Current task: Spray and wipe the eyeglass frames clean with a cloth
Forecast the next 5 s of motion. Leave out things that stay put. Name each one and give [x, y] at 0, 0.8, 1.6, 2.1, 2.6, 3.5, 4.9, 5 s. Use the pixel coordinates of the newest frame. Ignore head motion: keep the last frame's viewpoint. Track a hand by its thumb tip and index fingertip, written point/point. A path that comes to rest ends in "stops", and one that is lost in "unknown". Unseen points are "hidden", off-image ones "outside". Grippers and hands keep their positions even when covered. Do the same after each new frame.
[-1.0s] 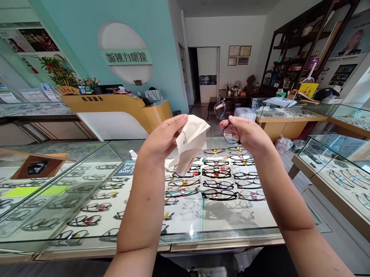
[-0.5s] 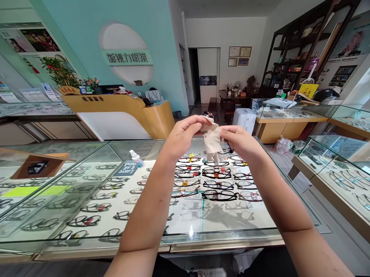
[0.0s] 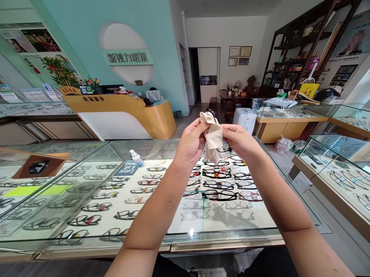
beige cleaning cloth: [212, 137] [207, 139] [217, 141] [221, 148] [215, 150] [194, 136] [182, 158] [182, 159]
dark eyeglasses with blue temple tips: [219, 131] [216, 133] [227, 117] [225, 116] [223, 115] [224, 128] [210, 108] [210, 109]
left hand: [213, 121]/[209, 121] [220, 122]/[211, 124] [215, 119]/[218, 131] [233, 129]/[226, 138] [219, 119]/[220, 135] [221, 136]/[208, 105] [202, 121]/[181, 98] [202, 122]/[181, 96]
right hand: [214, 129]/[216, 139] [214, 129]/[212, 138] [230, 112]/[225, 122] [225, 113]/[219, 122] [220, 117]/[214, 124] [225, 124]/[226, 138] [231, 119]/[237, 101] [230, 119]/[236, 102]

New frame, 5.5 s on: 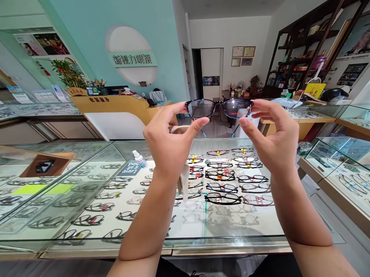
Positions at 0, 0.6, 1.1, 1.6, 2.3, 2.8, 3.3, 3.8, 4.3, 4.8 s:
beige cleaning cloth: [183, 163] [186, 166] [186, 167] [186, 170] [186, 164] [187, 164] [186, 165] [190, 162] [192, 161] [188, 137]
left hand: [205, 119]/[190, 103] [208, 119]/[194, 105] [209, 119]/[193, 106] [211, 120]/[195, 109] [209, 118]/[195, 108] [211, 117]/[196, 109] [210, 117]/[194, 107] [212, 119]/[191, 100] [210, 117]/[181, 97] [215, 121]/[185, 101]
right hand: [241, 119]/[246, 105] [244, 119]/[248, 107] [238, 122]/[241, 113] [238, 122]/[241, 113] [241, 119]/[249, 107] [242, 119]/[250, 108] [242, 120]/[247, 107] [239, 122]/[248, 98] [237, 123]/[244, 99] [256, 108]/[247, 103]

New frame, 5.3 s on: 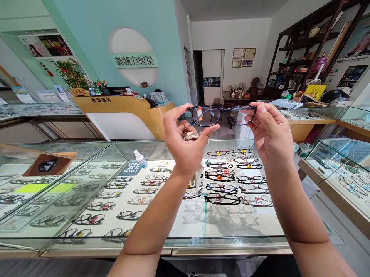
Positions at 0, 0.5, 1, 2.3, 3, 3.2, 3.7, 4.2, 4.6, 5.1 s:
beige cleaning cloth: [192, 138] [204, 168] [206, 168] [204, 184] [202, 163] [197, 165] [200, 162] [199, 164] stops
dark eyeglasses with blue temple tips: [223, 115] [223, 116] [222, 116] [240, 121] [259, 143] [256, 154] [253, 165] [250, 166] stops
left hand: [220, 124]/[188, 104] [221, 129]/[191, 113] [221, 124]/[190, 116] [223, 116]/[231, 134] [218, 120]/[216, 128] [205, 113]/[209, 125] [208, 118]/[210, 125] [210, 117]/[210, 127] [213, 119]/[210, 127] [214, 118]/[210, 127]
right hand: [256, 108]/[248, 106] [254, 106]/[249, 113] [253, 107]/[249, 116] [230, 135]/[229, 131] [255, 148]/[257, 147] [252, 157]/[256, 157] [254, 170]/[253, 171] [254, 172]/[252, 172] [251, 165]/[251, 169] [252, 163]/[251, 167]

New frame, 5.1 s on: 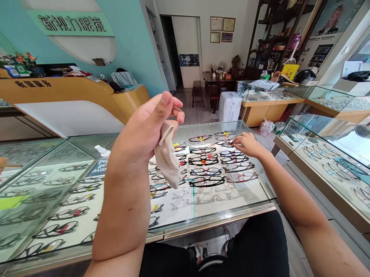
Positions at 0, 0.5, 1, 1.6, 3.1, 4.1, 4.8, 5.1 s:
beige cleaning cloth: [167, 154] [155, 161] [160, 179] [166, 152] [152, 161] [170, 160] [170, 177] [170, 177]
black round eyeglasses with yellow tag: [226, 142] [186, 94] [151, 95] [181, 92] [192, 115] [225, 74] [230, 68] [224, 68]
left hand: [176, 89]/[180, 107] [183, 104]/[176, 119] [191, 105]/[183, 121] [194, 103]/[190, 117] [164, 95]/[167, 94] [191, 121]/[189, 110] [161, 132]/[160, 129] [113, 142]/[81, 138]
right hand: [234, 144]/[233, 148] [214, 116]/[207, 115] [185, 125]/[176, 112] [194, 104]/[195, 108] [199, 117]/[207, 120] [231, 74]/[224, 84] [236, 70]/[228, 80] [233, 73]/[229, 80]

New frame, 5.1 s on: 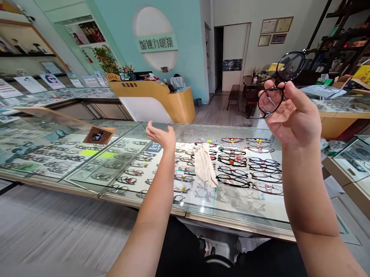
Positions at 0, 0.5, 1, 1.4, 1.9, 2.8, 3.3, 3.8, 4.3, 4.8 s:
black round eyeglasses with yellow tag: [280, 83] [267, 91] [258, 99] [237, 112] [240, 108] [247, 104] [246, 104] [246, 105] [250, 102] [250, 102]
small white spray bottle: [163, 135] [162, 134] [207, 103] [214, 104] [217, 102] [189, 107] [186, 130] [186, 132] stops
left hand: [169, 129]/[153, 123] [170, 133]/[168, 134] [197, 88]/[208, 113] [208, 89]/[216, 117] [218, 93]/[218, 116] [192, 111]/[192, 111] [189, 132]/[186, 131] [191, 133]/[185, 128] [215, 141]/[205, 148] [208, 178]/[205, 182]
right hand: [285, 84]/[279, 90] [270, 89]/[270, 94] [258, 94]/[260, 104] [235, 109]/[240, 117] [240, 103]/[241, 111] [249, 95]/[249, 102] [249, 96]/[248, 103] [248, 96]/[249, 102] [252, 94]/[251, 100] [252, 93]/[252, 100]

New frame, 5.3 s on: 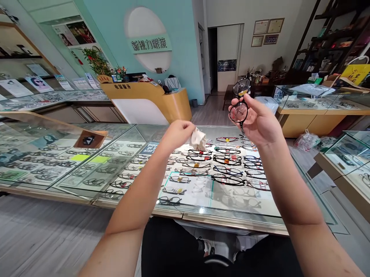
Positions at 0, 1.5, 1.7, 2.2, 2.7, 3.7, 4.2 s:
beige cleaning cloth: [198, 138] [205, 133] [206, 131] [212, 130] [213, 126] [199, 132] [210, 129]
black round eyeglasses with yellow tag: [240, 100] [226, 109] [225, 111] [231, 107] [236, 105] [227, 109] [226, 111]
left hand: [194, 130]/[188, 136] [214, 100]/[203, 114] [216, 99]/[205, 114] [216, 99]/[201, 115] [219, 104]/[203, 110] [211, 104]/[210, 112] [215, 112]/[213, 117]
right hand: [242, 92]/[242, 98] [226, 104]/[227, 109] [226, 104]/[225, 109] [231, 100]/[230, 108] [236, 98]/[236, 104] [228, 102]/[226, 109] [226, 105]/[224, 111]

